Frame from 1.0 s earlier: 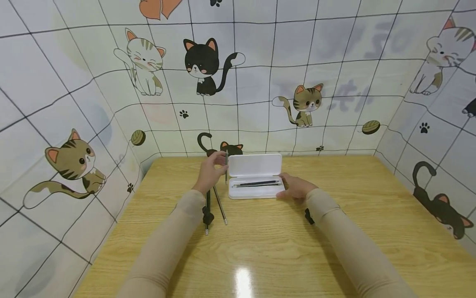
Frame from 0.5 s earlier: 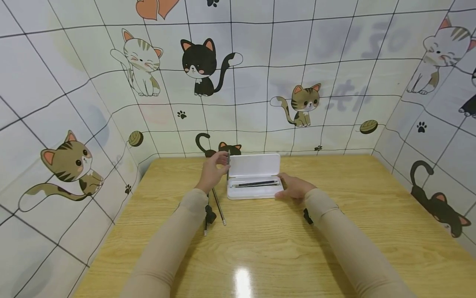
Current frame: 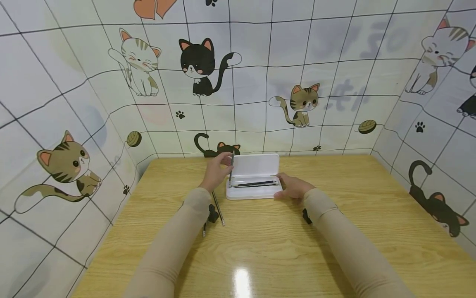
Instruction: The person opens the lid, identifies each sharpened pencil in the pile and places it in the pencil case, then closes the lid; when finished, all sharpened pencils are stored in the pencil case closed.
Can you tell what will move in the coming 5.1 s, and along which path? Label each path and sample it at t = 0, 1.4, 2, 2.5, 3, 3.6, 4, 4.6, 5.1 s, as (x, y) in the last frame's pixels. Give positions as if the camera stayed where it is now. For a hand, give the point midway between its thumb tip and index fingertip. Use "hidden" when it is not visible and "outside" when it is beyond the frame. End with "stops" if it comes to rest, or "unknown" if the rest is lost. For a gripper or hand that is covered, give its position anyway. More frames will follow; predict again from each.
dark green pencil: (231, 169) (243, 170) (244, 172) (252, 183) (252, 183) (252, 183) (252, 183) hidden hidden
left hand: (236, 161) (248, 171) (250, 173) (249, 171) (234, 152) (232, 157) (235, 164) (234, 173) (233, 174)
right hand: (278, 184) (278, 184) (278, 184) (278, 184) (278, 184) (278, 184) (278, 184) (281, 182) (283, 169)

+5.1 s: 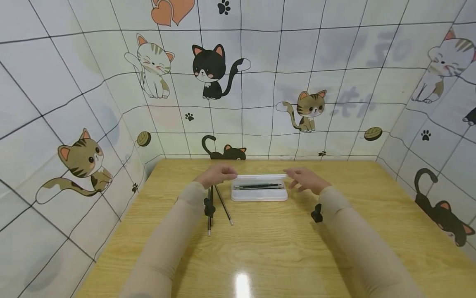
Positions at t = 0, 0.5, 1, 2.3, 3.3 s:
left hand: (240, 176) (240, 180) (241, 184) (241, 187) (241, 189)
right hand: (288, 172) (285, 179) (284, 184) (283, 187) (283, 189)

